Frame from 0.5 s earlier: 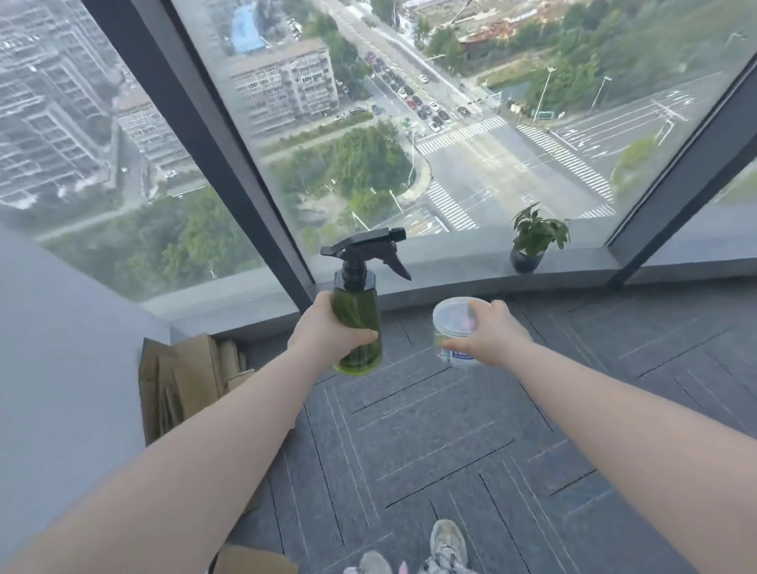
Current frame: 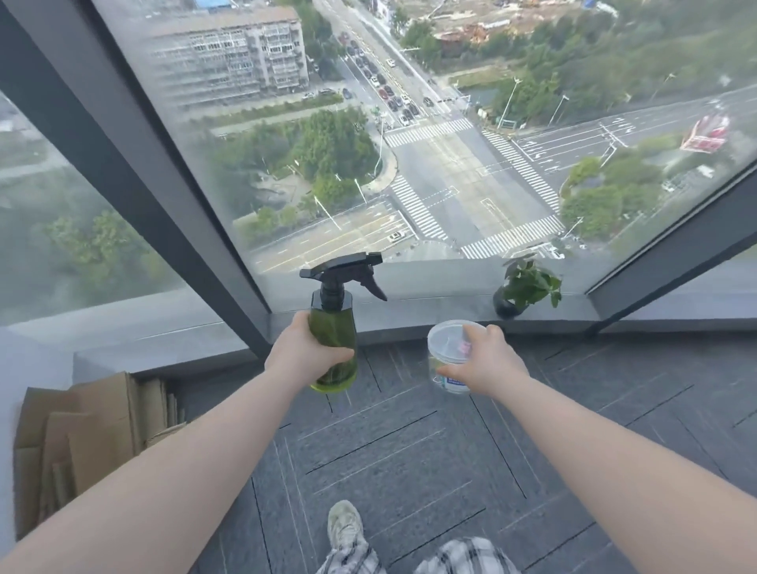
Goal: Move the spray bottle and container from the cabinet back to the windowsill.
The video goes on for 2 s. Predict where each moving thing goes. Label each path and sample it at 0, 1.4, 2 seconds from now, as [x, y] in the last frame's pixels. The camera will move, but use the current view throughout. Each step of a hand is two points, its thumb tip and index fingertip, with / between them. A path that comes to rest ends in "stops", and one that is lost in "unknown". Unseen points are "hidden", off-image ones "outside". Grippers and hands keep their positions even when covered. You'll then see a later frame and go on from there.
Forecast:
green spray bottle with black trigger: [334, 321] [352, 308] [351, 303]
clear round plastic container with lid: [454, 355] [406, 318] [404, 309]
left hand: [355, 349]/[322, 321] [363, 321]/[348, 313] [365, 314]/[345, 307]
right hand: [435, 369]/[462, 339] [398, 324]/[411, 304] [395, 320]/[408, 297]

